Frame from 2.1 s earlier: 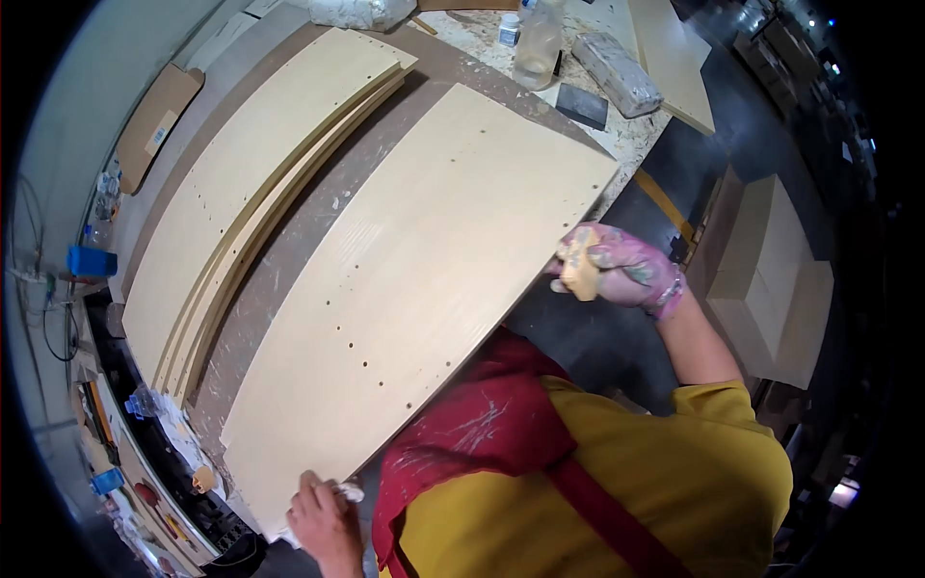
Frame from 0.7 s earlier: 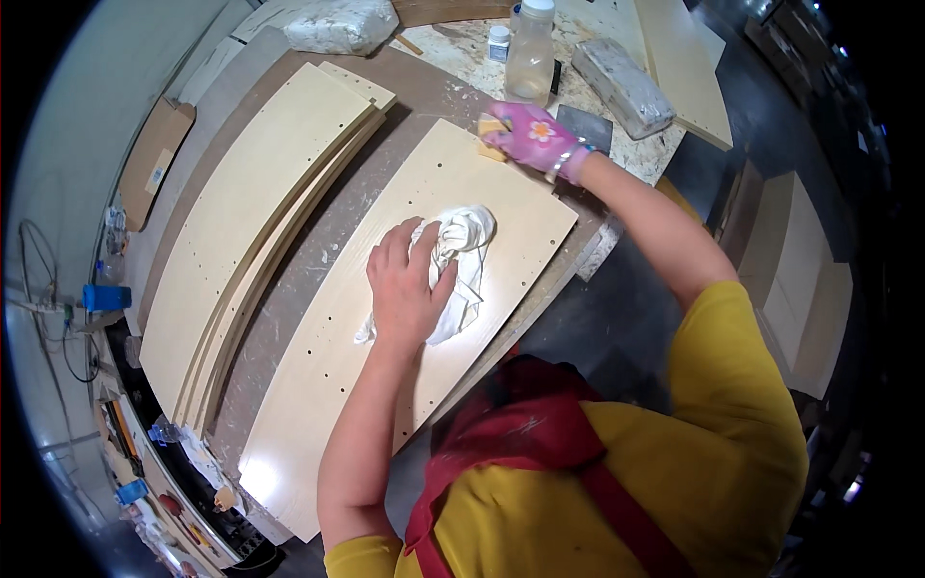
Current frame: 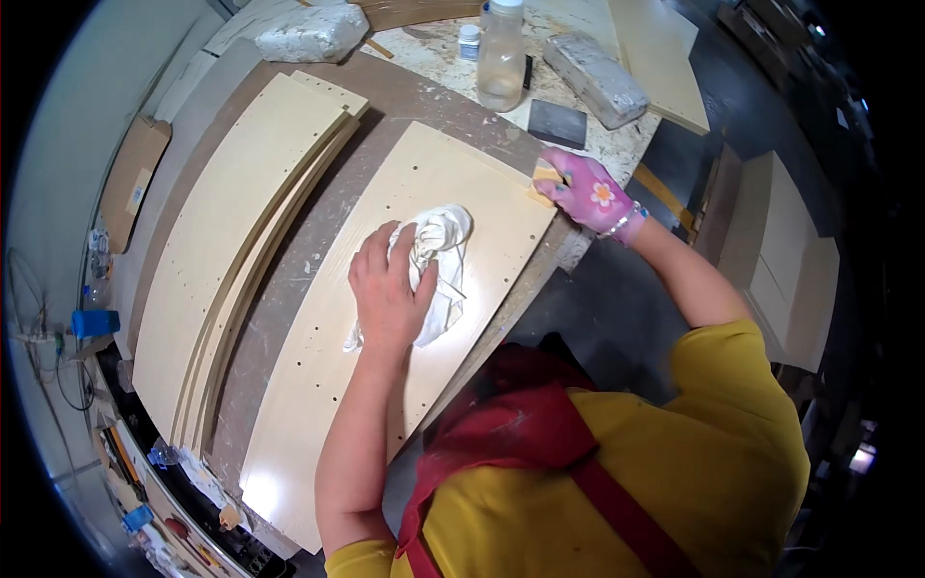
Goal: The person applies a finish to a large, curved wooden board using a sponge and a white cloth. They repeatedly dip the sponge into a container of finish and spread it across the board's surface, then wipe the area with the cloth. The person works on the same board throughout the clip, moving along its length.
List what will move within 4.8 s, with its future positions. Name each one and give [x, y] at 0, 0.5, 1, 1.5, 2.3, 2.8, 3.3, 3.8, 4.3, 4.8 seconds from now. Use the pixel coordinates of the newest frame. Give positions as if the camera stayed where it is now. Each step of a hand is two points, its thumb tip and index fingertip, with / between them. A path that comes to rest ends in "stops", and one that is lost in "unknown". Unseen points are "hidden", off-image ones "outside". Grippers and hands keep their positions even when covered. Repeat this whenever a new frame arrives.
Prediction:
yellow sponge: [543, 181] [572, 194] [502, 153] [505, 149] [499, 155] [535, 147] [538, 180] [533, 178] [533, 176] [478, 146]
right hand: [538, 185]/[539, 162] [571, 196]/[576, 179] [496, 161]/[503, 136] [497, 157]/[509, 133] [494, 162]/[505, 142] [529, 151]/[537, 128] [533, 191]/[535, 160] [530, 185]/[531, 158] [526, 178]/[532, 155] [478, 153]/[483, 130]

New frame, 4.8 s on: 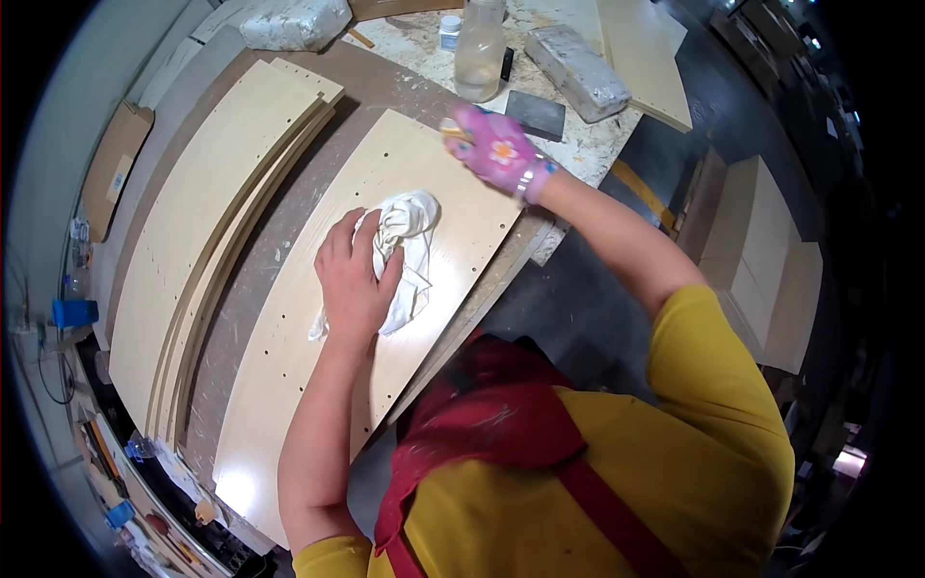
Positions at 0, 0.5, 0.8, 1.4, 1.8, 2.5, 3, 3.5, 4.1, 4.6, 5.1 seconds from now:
yellow sponge: [454, 134] [529, 242] [522, 296] [581, 242] [533, 209] [524, 173] [507, 184] [499, 186] [490, 219] [451, 287] [439, 303]
white cloth: [397, 257] [445, 233] [411, 138] [463, 123] [280, 274] [299, 275] stops
pale wooden board with drilled holes: [363, 302] [362, 299] [383, 289] [357, 292] [348, 296] [346, 292] [347, 290] stops
left hand: [396, 252]/[376, 216] [445, 231]/[437, 191] [400, 132]/[394, 109] [457, 96]/[438, 99] [263, 260]/[252, 249] [284, 263]/[265, 249] [286, 262]/[265, 248] [288, 262]/[265, 247] [290, 260]/[268, 244] stops
right hand: [454, 141]/[461, 119] [537, 233]/[518, 211] [524, 298]/[511, 276] [592, 230]/[579, 228] [540, 198]/[533, 191] [512, 172]/[520, 151] [494, 192]/[504, 170] [492, 203]/[489, 182] [481, 231]/[491, 208] [458, 286]/[455, 263] [445, 301]/[442, 287]

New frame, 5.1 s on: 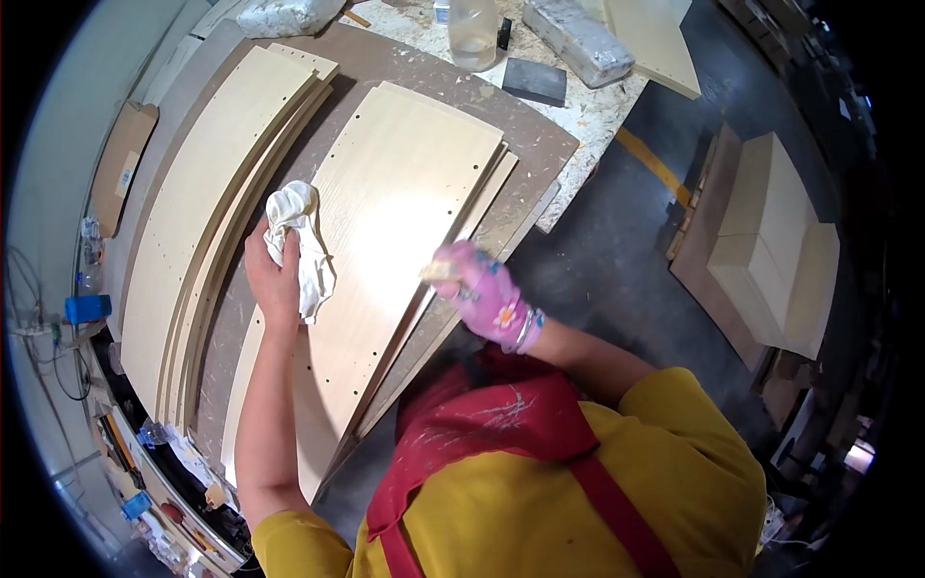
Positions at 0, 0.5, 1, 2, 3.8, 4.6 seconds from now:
yellow sponge: [437, 272] [415, 314] [430, 355] [202, 470] [206, 484] [205, 478]
white cloth: [301, 247] [302, 247] [239, 430] [239, 454] stops
pale wooden board with drilled holes: [357, 266] [354, 270] [329, 320] stops
left hand: [290, 236]/[269, 220] [290, 232]/[271, 217] [231, 424]/[217, 405] [231, 514]/[225, 511] [202, 509]/[206, 510] [201, 503]/[202, 504]
right hand: [443, 270]/[439, 255] [419, 323]/[408, 309] [440, 350]/[434, 327] [195, 469]/[197, 463] [204, 488]/[204, 479] [200, 481]/[202, 474]

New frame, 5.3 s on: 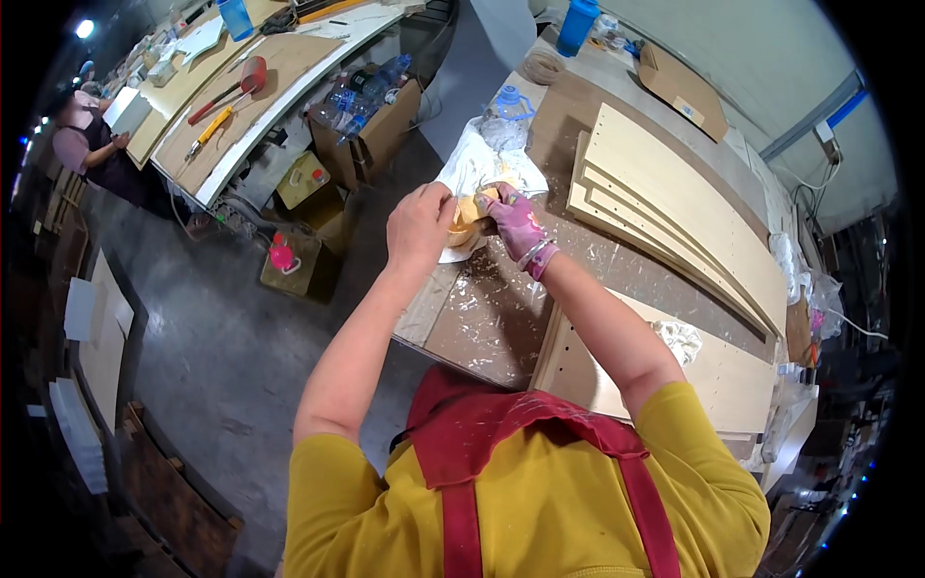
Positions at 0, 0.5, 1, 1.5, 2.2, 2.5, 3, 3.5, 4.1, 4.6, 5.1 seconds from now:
yellow sponge: [474, 207] [580, 244] [678, 404] [738, 453] [742, 436] [757, 434] [699, 427] [668, 421] [637, 417] [610, 421] [563, 363]
white cloth: [675, 342] [675, 342] [675, 342] [693, 363] [693, 348] [694, 349] [696, 351] [702, 358] [611, 330] [618, 330] [633, 424]
pale wooden board with drilled holes: [676, 367] [676, 367] [676, 367] [692, 378] [689, 374] [693, 374] [687, 377] [692, 377] [683, 374] [675, 384] [668, 368]
left hand: [451, 201]/[442, 202] [478, 199]/[471, 175] [588, 256]/[592, 244] [669, 344]/[686, 330] [673, 325]/[687, 314] [675, 325]/[688, 314] [677, 328]/[689, 316] [690, 333]/[701, 324] [590, 314]/[615, 288] [612, 308]/[626, 283] [636, 405]/[645, 386]
right hand: [478, 196]/[477, 199] [596, 237]/[574, 236] [684, 402]/[682, 378] [741, 452]/[743, 452] [740, 437]/[745, 432] [758, 433]/[763, 433] [691, 439]/[702, 425] [659, 430]/[673, 415] [626, 423]/[637, 410] [605, 429]/[602, 418] [568, 374]/[564, 361]

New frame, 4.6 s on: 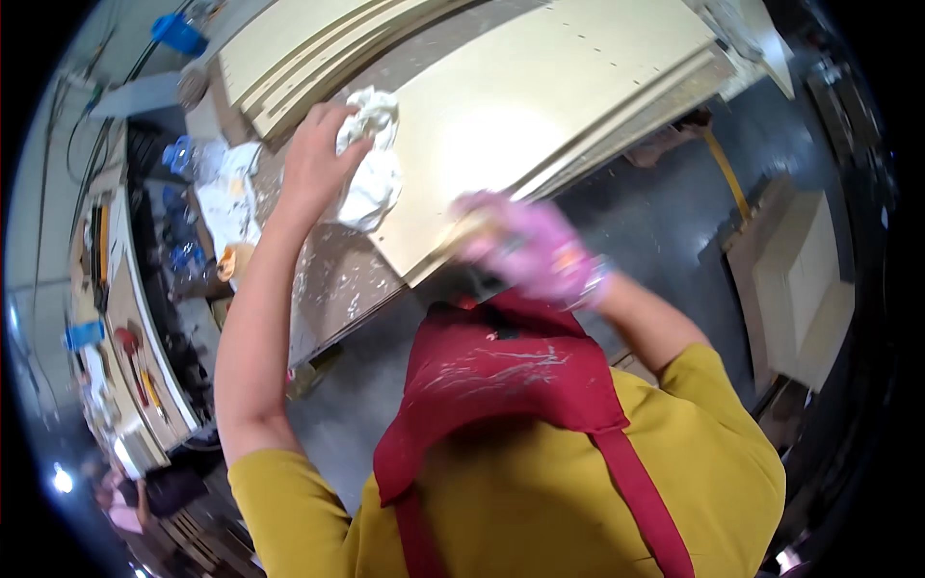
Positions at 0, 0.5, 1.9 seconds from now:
yellow sponge: [470, 231] [344, 258] [300, 140]
white cloth: [370, 159] [527, 187] [474, 170]
pale wooden board with drilled holes: [542, 98] [516, 88] [481, 84]
left hand: [367, 143]/[353, 112] [526, 163]/[513, 138] [509, 184]/[491, 148]
right hand: [469, 247]/[463, 237] [360, 258]/[345, 254] [297, 153]/[298, 133]

